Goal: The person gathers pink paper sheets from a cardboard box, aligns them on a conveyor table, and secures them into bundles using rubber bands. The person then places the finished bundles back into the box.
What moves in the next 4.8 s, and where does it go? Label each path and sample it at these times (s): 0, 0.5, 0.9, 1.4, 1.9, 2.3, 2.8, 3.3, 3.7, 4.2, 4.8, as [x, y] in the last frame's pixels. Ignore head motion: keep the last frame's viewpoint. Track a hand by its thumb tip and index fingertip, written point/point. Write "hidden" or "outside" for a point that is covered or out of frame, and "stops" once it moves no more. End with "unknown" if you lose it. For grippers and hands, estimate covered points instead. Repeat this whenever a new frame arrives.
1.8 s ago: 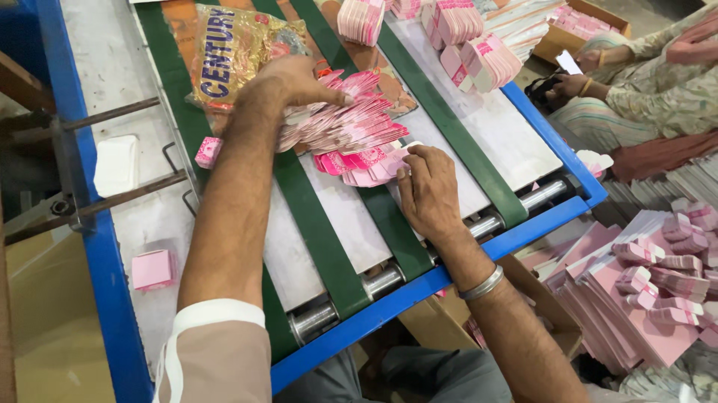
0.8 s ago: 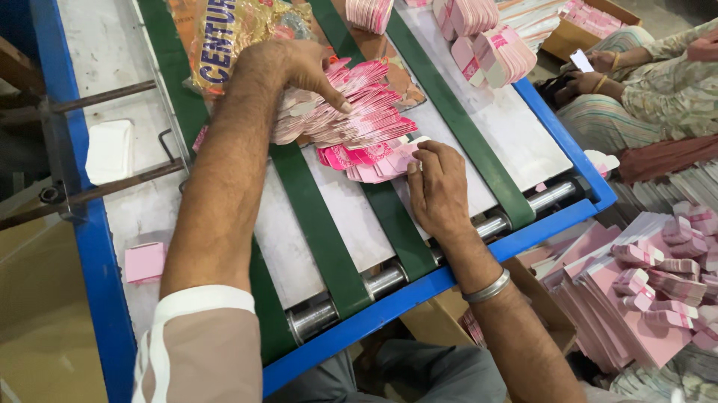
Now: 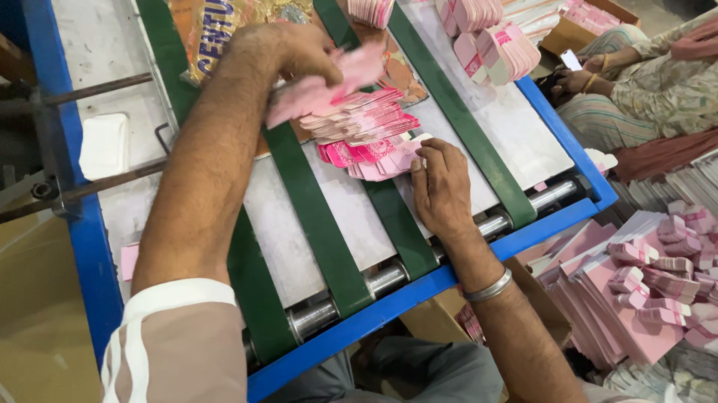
stack of pink paper carton sheets: [325, 85] [322, 67] [283, 50] [347, 181] [335, 219] [335, 212] [330, 211] [330, 215] [321, 219] [324, 214] [330, 222]
left hand: [325, 92]/[319, 60] [326, 88]/[311, 45] [307, 50]/[284, 27] [344, 209]/[333, 155] [334, 245]/[330, 183] [308, 247]/[297, 169] [314, 270]/[289, 167] [309, 252]/[303, 186] [307, 272]/[247, 159] [317, 276]/[254, 173] [312, 280]/[269, 180]
right hand: [415, 162]/[418, 151] [415, 159]/[418, 149] [419, 157]/[422, 147] [422, 161]/[424, 145] [356, 241]/[360, 180] [369, 235]/[375, 167] [352, 243]/[363, 157] [345, 238]/[359, 175] [347, 248]/[351, 184] [339, 261]/[353, 182] [353, 260]/[363, 184]

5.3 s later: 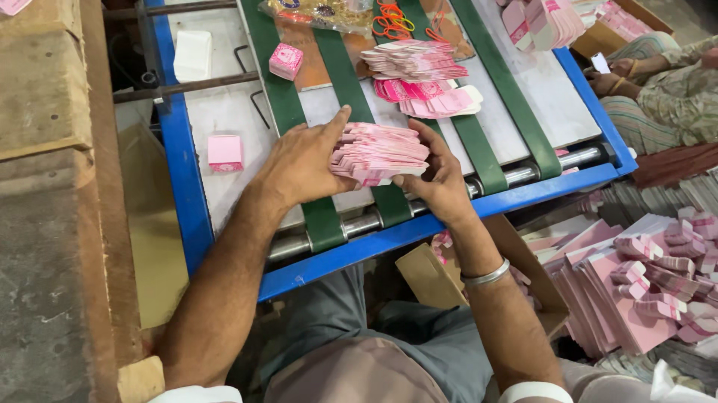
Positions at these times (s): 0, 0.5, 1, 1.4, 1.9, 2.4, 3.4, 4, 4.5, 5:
stack of pink paper carton sheets: [379, 152] [380, 146] [380, 150] [384, 147] [381, 149] [382, 151] [379, 150] [384, 151] [383, 155] [383, 173]
left hand: [351, 189]/[343, 108] [359, 191]/[348, 118] [363, 205]/[345, 111] [363, 199]/[354, 117] [360, 201]/[348, 126] [360, 199]/[351, 121] [362, 199]/[351, 123] [364, 200]/[350, 118] [364, 201]/[352, 136] [365, 203]/[362, 144]
right hand: [395, 181]/[410, 124] [395, 180]/[417, 113] [392, 179]/[412, 119] [403, 182]/[422, 116] [427, 164]/[432, 157] [436, 160]/[437, 158] [447, 173]/[451, 168] [453, 158]/[450, 138] [440, 149]/[420, 119] [434, 150]/[410, 139]

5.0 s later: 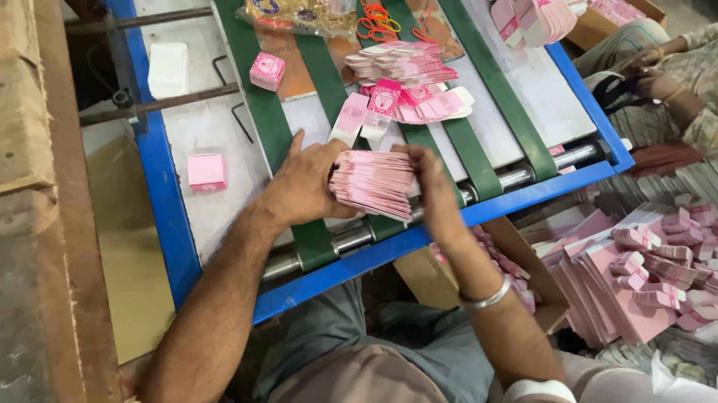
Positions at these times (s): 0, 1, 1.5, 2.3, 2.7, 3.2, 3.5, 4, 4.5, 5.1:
stack of pink paper carton sheets: [374, 182] [373, 178] [371, 173] [377, 161] [378, 158] [384, 162] [386, 161] stops
left hand: [357, 213]/[351, 152] [359, 215]/[347, 147] [358, 210]/[340, 133] [369, 216]/[329, 121] [369, 206]/[355, 143] [367, 210]/[348, 131] [370, 210]/[342, 119] [370, 209]/[354, 134] [376, 201]/[338, 117] [385, 210]/[339, 110]
right hand: [426, 158]/[401, 145] [391, 126]/[386, 118] [387, 146]/[381, 144] [385, 197]/[411, 133] [375, 190]/[408, 128] [395, 201]/[424, 133] [390, 204]/[424, 131] [393, 187]/[427, 119] [395, 189]/[422, 123] [389, 186]/[419, 125]

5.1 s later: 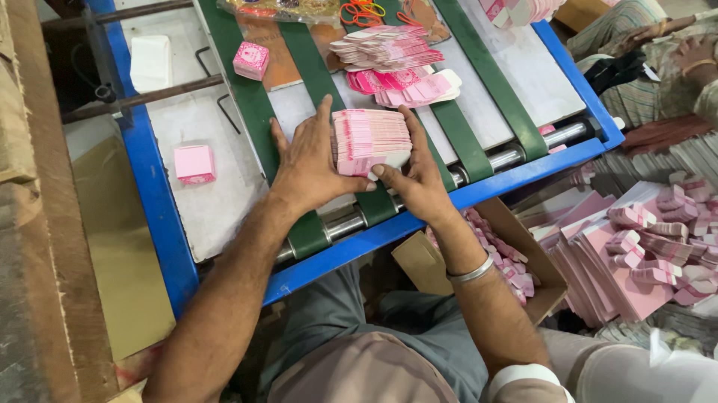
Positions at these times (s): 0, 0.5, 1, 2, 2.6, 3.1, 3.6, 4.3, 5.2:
stack of pink paper carton sheets: [371, 141] [374, 144] [381, 155] [386, 155] [364, 149] [388, 149] [393, 156] stops
left hand: [372, 194]/[321, 96] [369, 190]/[344, 109] [371, 197]/[355, 134] [375, 192]/[356, 135] [364, 162]/[353, 139] [379, 184]/[357, 133] [376, 167]/[364, 131] [379, 167]/[365, 130] [373, 164]/[366, 127]
right hand: [374, 170]/[402, 108] [374, 171]/[397, 116] [378, 187]/[403, 126] [410, 150]/[414, 120] [328, 179]/[360, 108] [397, 189]/[421, 149] [393, 208]/[399, 194] [394, 215]/[391, 190] [389, 209]/[389, 201]

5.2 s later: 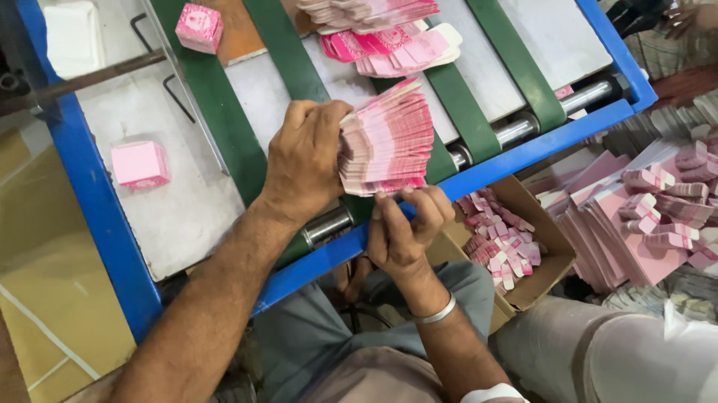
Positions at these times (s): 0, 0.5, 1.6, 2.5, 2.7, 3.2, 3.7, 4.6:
right hand: [381, 202]/[379, 194] [380, 207]/[378, 197] [379, 201]/[382, 175] [377, 201]/[381, 176] [374, 201]/[381, 178] [375, 200]/[390, 170] [376, 200]/[383, 171] [373, 202]/[384, 175]

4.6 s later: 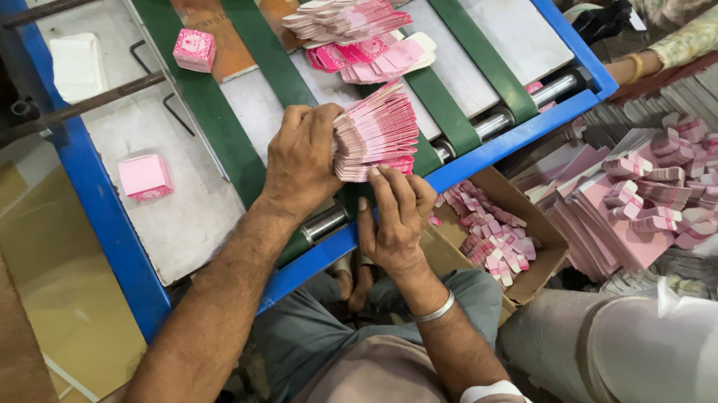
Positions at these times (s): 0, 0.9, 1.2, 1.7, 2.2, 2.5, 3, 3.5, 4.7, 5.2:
right hand: [366, 198]/[374, 170] [366, 194]/[372, 168] [367, 193]/[373, 165] [366, 193]/[379, 164] [365, 192]/[380, 155] [366, 192]/[381, 155] [368, 192]/[379, 159] [365, 190]/[376, 161] [363, 191]/[380, 156] [363, 190]/[378, 151]

